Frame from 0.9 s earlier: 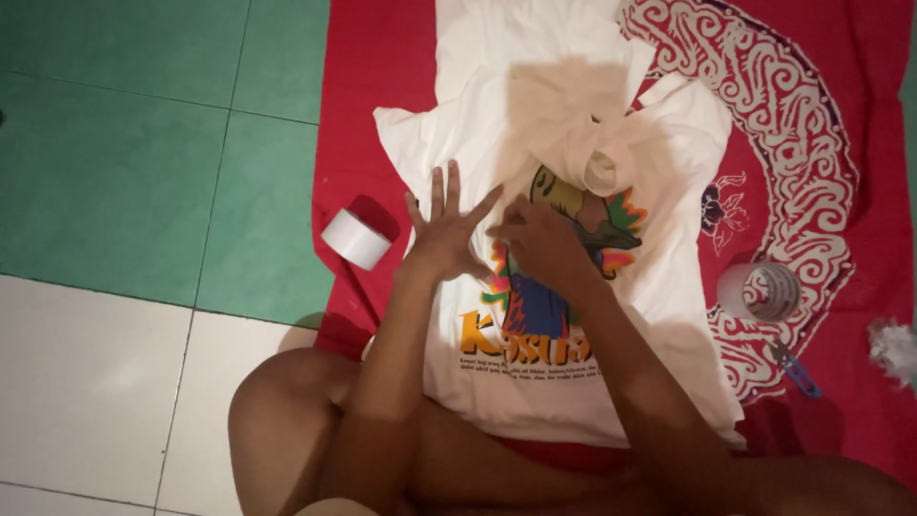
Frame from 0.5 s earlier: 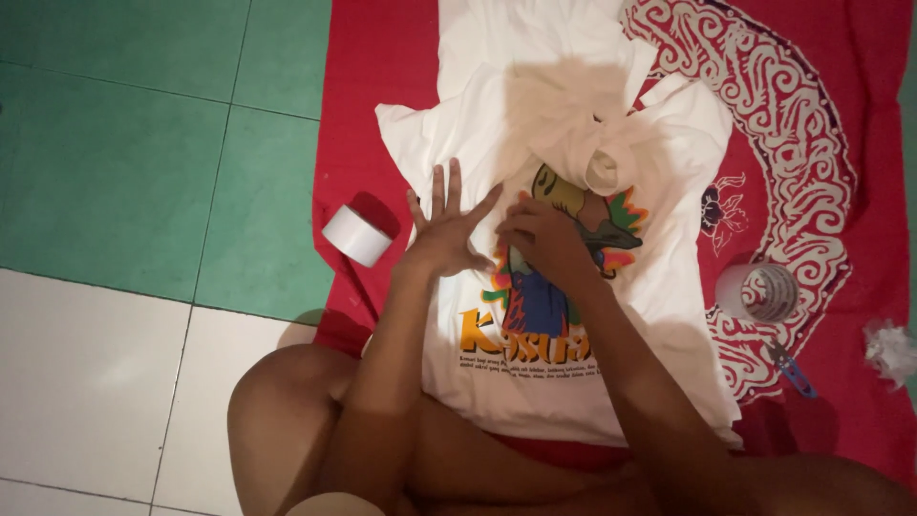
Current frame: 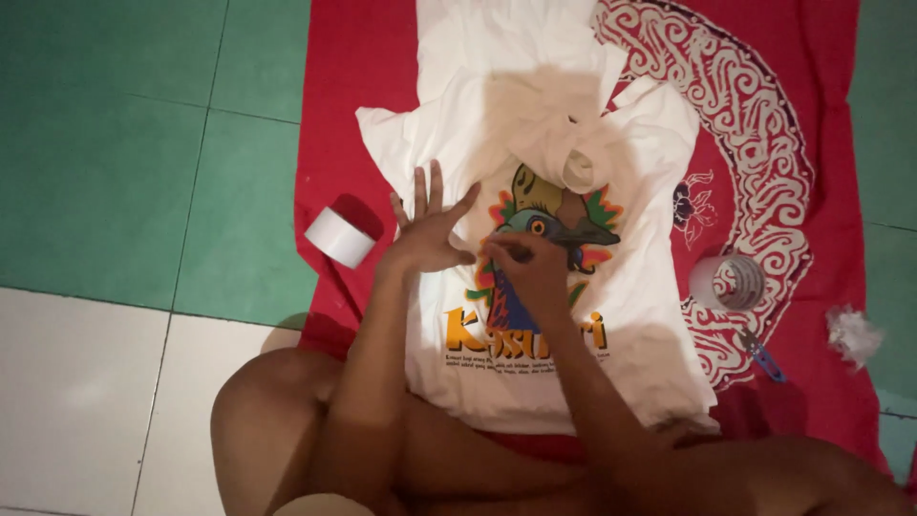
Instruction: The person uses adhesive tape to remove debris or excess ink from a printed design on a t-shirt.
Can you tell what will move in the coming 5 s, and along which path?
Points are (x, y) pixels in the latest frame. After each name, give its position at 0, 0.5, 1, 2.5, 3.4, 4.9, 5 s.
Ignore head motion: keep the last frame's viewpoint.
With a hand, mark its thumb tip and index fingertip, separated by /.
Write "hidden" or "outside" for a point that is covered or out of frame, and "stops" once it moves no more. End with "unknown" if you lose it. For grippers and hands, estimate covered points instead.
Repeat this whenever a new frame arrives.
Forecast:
small piece of clear adhesive tape: (490, 252) (497, 247) (506, 248) (523, 257) (524, 223) (508, 227) (511, 223)
left hand: (476, 264)/(477, 185) (486, 229)/(469, 173) (481, 229)/(469, 170) (497, 240)/(470, 170) (518, 228)/(515, 218) (501, 245)/(505, 192) (500, 239)/(502, 220)
right hand: (483, 246)/(487, 234) (489, 241)/(494, 233) (509, 243)/(522, 243) (553, 271)/(564, 257) (553, 220)/(532, 226) (532, 219)/(534, 218) (537, 218)/(537, 216)

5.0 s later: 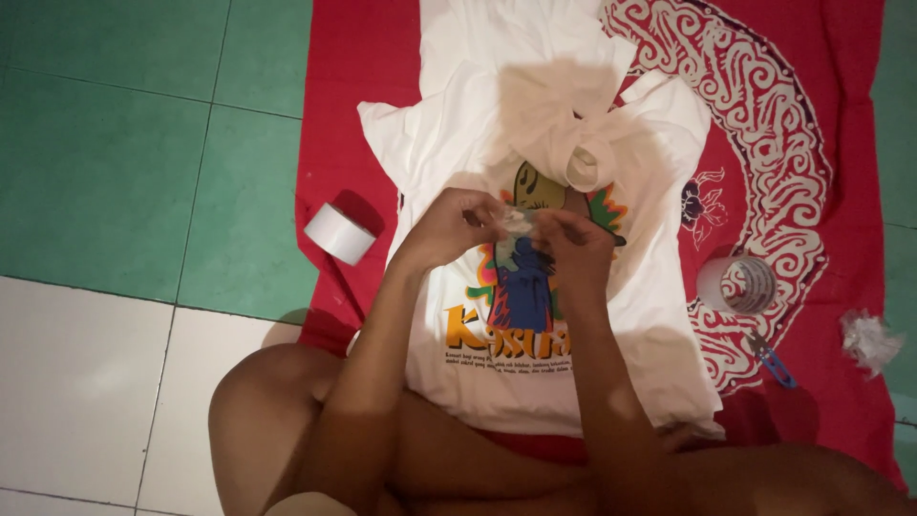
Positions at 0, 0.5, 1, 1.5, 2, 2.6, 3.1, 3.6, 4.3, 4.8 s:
small piece of clear adhesive tape: (516, 221) (517, 221) (515, 227) (513, 236) (504, 246) (503, 244) (503, 244) (494, 241) (498, 245) hidden
left hand: (505, 237)/(507, 218) (502, 209)/(508, 211) (501, 224)/(499, 222) (499, 239)/(494, 233) (490, 243)/(484, 237) (491, 233)/(481, 235) (494, 235)/(462, 226) (489, 233)/(464, 238) (475, 236)/(462, 238) (478, 235)/(456, 237)
right hand: (542, 216)/(543, 214) (543, 216)/(545, 214) (535, 226)/(537, 220) (530, 228)/(535, 224) (518, 236)/(523, 233) (519, 231)/(526, 233) (515, 235)/(537, 228) (497, 240)/(529, 223) (512, 240)/(528, 220) (492, 236)/(522, 221)

